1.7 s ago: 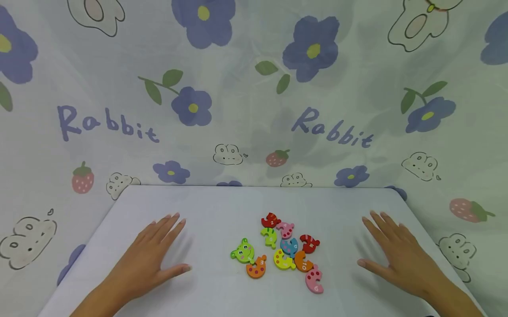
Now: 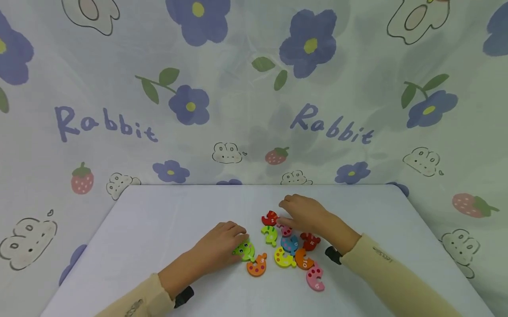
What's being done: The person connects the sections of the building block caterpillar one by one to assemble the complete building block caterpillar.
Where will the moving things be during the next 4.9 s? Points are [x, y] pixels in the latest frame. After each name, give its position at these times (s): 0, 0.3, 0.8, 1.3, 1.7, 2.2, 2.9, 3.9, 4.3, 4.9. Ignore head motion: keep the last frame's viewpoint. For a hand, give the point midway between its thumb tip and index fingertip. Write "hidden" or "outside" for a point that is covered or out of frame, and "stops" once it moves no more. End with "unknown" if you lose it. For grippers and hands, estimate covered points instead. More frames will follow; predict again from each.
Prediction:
green caterpillar head block: [245, 250] [245, 251] [245, 252] [243, 252] [239, 252] [227, 255] [219, 257] stops
red number 2 block: [270, 218] [270, 218] [270, 219] [272, 219] [270, 216] [255, 229] [237, 255] stops
left hand: [240, 252] [241, 255] [240, 257] [238, 256] [234, 257] [223, 260] [214, 263] stops
right hand: [275, 219] [266, 221] [264, 225] [266, 228] [264, 223] [248, 237] [230, 266] [229, 266] [235, 267] [255, 273]

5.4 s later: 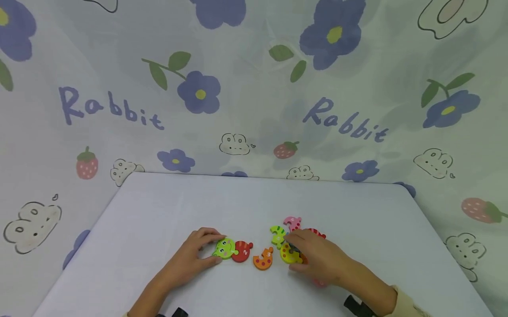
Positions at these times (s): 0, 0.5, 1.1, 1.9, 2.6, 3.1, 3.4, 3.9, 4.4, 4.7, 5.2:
red number 2 block: [241, 251] [242, 252] [241, 253] [239, 255] [239, 256] [237, 256] [236, 256] [235, 259] stops
orange dotted block: [263, 260] [263, 260] [263, 260] [263, 260] [262, 260] [258, 259] [251, 258] [248, 262] [247, 264] stops
right hand: [283, 259] [290, 256] [290, 249] [272, 239] [259, 262] [250, 264] [243, 263] [241, 267] [237, 269] [240, 272] [242, 289]

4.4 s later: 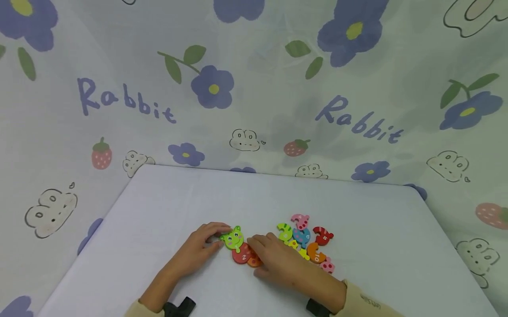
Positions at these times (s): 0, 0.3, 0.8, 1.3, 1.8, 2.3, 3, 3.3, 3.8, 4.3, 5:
orange dotted block: [255, 259] [254, 261] [253, 261] [248, 265] [248, 263] [247, 263] stops
pink dotted number 4 block: [300, 221] [300, 221] [300, 221] [300, 221] [300, 221] [299, 221] [300, 221] [302, 219] [291, 220] [262, 243] [256, 251]
left hand: [222, 239] [221, 238] [230, 247] [231, 250] [230, 248] stops
right hand: [244, 263] [247, 267] [249, 283] [246, 287] [277, 250] [295, 228] [296, 227] [297, 224] [285, 227] [253, 248] [247, 256]

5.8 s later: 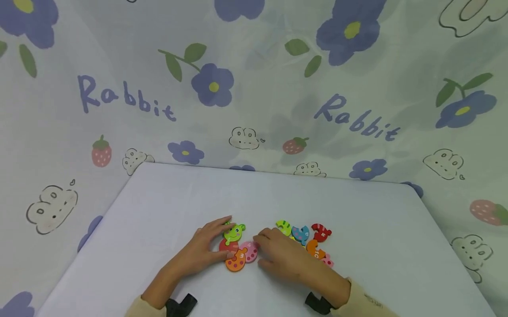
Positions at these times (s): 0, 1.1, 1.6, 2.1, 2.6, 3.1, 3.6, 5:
green striped block: [284, 228] [283, 229] [283, 228] [283, 225] [277, 227] [260, 242] stops
right hand: [251, 254] [276, 235] [276, 234] [275, 228] [267, 231] [250, 248] [250, 251] [299, 243]

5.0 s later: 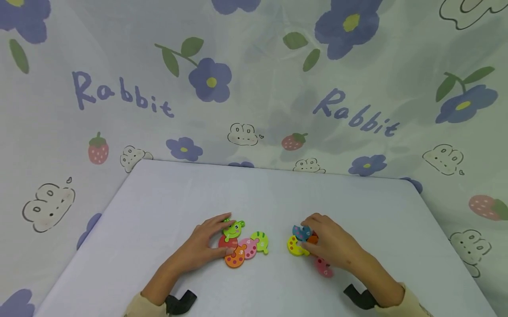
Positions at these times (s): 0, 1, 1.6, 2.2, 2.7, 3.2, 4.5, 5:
blue block: [302, 232] [297, 232] [297, 232] [297, 232] [296, 231] [283, 242] [267, 254] [267, 253]
right hand: [298, 239] [296, 235] [298, 236] [292, 237] [291, 235] [277, 250] [264, 258] [288, 256]

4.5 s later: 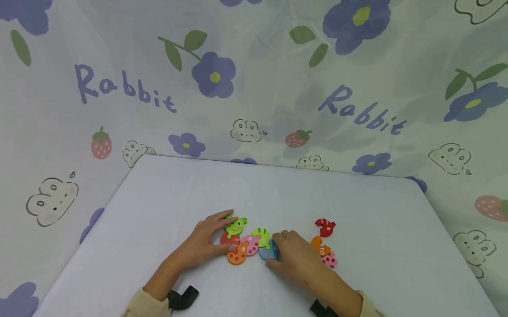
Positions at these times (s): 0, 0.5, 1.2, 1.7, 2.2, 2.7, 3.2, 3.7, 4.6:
yellow dotted block: hidden [300, 251] [298, 253] [296, 257] [295, 258] [289, 263] [277, 263] stops
right hand: [266, 255] [290, 254] [293, 262] [295, 262] [292, 265] [284, 270] [273, 269] [276, 268] [321, 262]

